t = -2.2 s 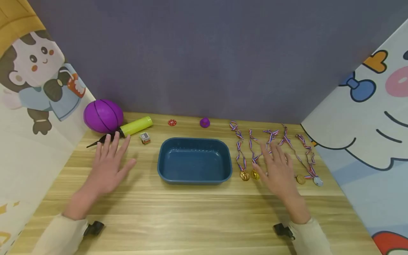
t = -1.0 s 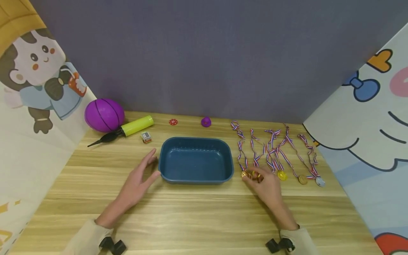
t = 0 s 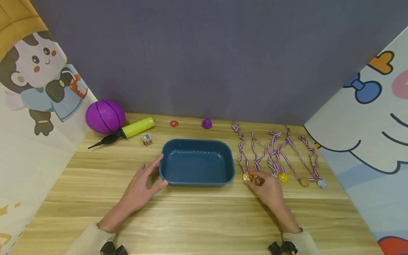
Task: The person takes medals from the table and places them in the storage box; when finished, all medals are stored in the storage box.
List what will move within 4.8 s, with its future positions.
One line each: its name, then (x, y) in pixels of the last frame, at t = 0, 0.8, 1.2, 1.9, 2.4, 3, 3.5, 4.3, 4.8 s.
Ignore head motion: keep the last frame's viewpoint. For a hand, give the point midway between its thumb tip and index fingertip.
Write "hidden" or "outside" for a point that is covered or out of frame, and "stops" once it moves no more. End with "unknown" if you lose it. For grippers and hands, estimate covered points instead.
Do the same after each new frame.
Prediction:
orange-gold medal with striped ribbon: (247, 177) (251, 171) (255, 163) (263, 143) (267, 126) (269, 120) (257, 124) (244, 122) (243, 109)
right hand: (249, 180) (253, 174) (258, 164) (266, 143) (271, 126) (272, 120) (258, 123) (245, 122) (244, 108)

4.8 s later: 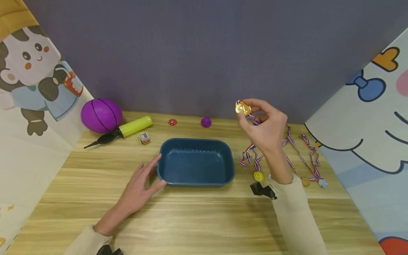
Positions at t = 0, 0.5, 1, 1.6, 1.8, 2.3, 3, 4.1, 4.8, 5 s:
orange-gold medal with striped ribbon: (243, 108) (218, 113) (194, 134) (180, 154) (179, 158) (177, 166) (174, 173) stops
right hand: (244, 107) (219, 112) (194, 134) (179, 157) (178, 159) (174, 169) (175, 171) (203, 157) (237, 162) (244, 163)

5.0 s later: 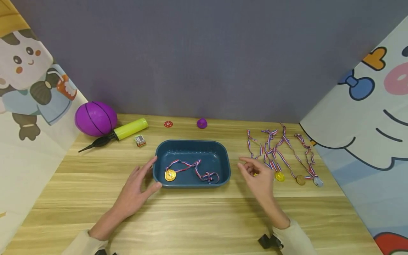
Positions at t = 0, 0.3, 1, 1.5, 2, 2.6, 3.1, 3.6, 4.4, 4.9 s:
yellow-gold medal with striped ribbon: (255, 174) (254, 174) (253, 174) (254, 174) (254, 176) (253, 177) (254, 173) (257, 170) (259, 152) (258, 141)
right hand: (240, 163) (247, 167) (253, 175) (258, 175) (256, 178) (255, 180) (257, 175) (260, 172) (262, 153) (263, 142)

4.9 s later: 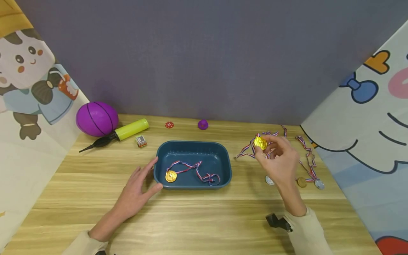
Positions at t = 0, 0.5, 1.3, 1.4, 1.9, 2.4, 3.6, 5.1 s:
yellow-gold medal with striped ribbon: (260, 143) (265, 133) (250, 137) (247, 138) (220, 149) (202, 160) (186, 171) (186, 180)
right hand: (264, 144) (268, 132) (253, 137) (250, 138) (221, 149) (202, 161) (187, 173) (201, 167)

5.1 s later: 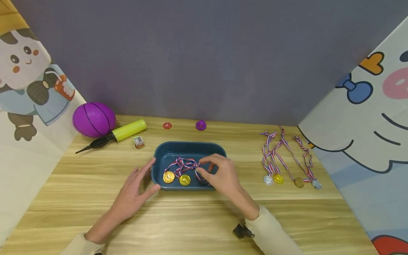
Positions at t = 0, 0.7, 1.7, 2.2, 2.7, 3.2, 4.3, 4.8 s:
silver medal with striped ribbon: (268, 180) (268, 180) (267, 180) (267, 180) (267, 180) (262, 180) (264, 177) (272, 171)
right hand: (199, 168) (226, 169) (263, 173) (272, 179) (271, 181) (264, 182) (268, 180) (275, 172)

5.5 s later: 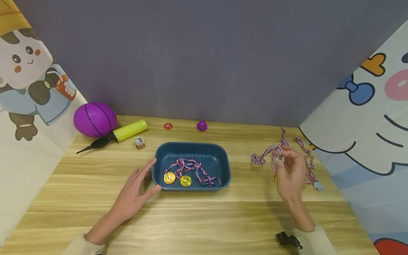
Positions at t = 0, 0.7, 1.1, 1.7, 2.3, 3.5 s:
silver medal with striped ribbon: (279, 156) (268, 149) (256, 144) (253, 135) (235, 118) (203, 152)
right hand: (283, 158) (272, 150) (260, 146) (256, 135) (238, 118) (203, 154)

